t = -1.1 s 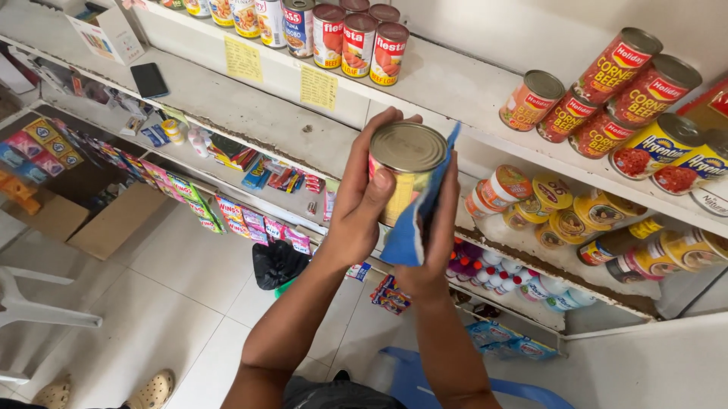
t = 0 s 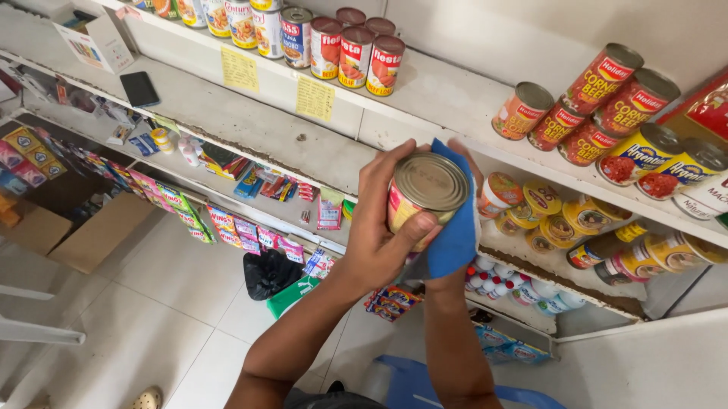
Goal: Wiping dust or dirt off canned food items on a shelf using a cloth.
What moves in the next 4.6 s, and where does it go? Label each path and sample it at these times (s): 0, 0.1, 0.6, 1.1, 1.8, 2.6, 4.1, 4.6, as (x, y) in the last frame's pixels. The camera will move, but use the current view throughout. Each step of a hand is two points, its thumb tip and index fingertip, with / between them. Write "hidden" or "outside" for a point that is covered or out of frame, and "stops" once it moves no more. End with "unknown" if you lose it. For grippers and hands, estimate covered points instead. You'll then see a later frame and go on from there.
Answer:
yellow-labeled fruit can: (425, 201) (428, 198) (420, 197) (403, 194) (320, 189) (423, 195) (530, 248) (399, 211)
blue cleaning cloth: (457, 222) (459, 218) (455, 198) (439, 206) (353, 209) (438, 225) (543, 278) (434, 227)
left hand: (438, 216)/(412, 140) (440, 214)/(412, 141) (429, 213)/(404, 143) (399, 202)/(390, 140) (315, 196)/(293, 139) (382, 171)/(413, 139) (537, 257)/(540, 194) (424, 228)/(389, 152)
right hand: (450, 194)/(448, 162) (442, 198)/(448, 161) (470, 209)/(451, 176) (447, 208)/(437, 178) (358, 220)/(365, 166) (449, 232)/(477, 181) (539, 264)/(558, 242) (422, 228)/(416, 202)

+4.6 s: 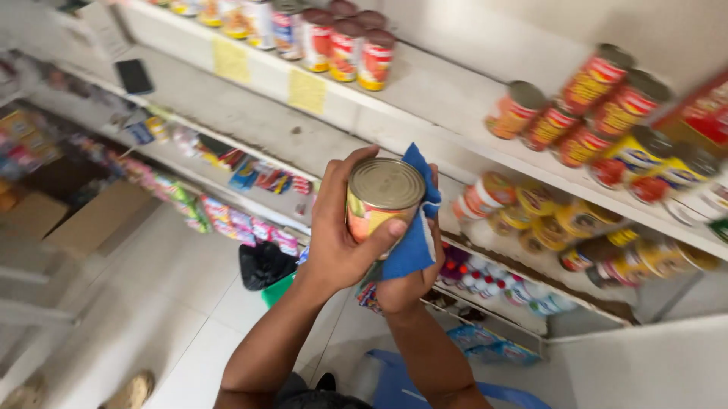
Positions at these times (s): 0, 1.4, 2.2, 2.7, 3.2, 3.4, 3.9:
yellow-labeled fruit can: (383, 204) (216, 162) (200, 187) (296, 204) (340, 203) (356, 220) (381, 243)
blue cleaning cloth: (420, 222) (257, 165) (242, 202) (324, 225) (372, 213) (393, 215) (407, 256)
left hand: (408, 222)/(376, 144) (237, 169)/(214, 109) (208, 193)/(188, 132) (309, 209)/(285, 165) (355, 215)/(329, 168) (372, 231)/(345, 181) (392, 256)/(378, 210)
right hand: (408, 222)/(402, 196) (262, 176)/(264, 125) (251, 201)/(248, 140) (336, 224)/(337, 181) (385, 219)/(379, 180) (401, 229)/(392, 193) (410, 265)/(418, 232)

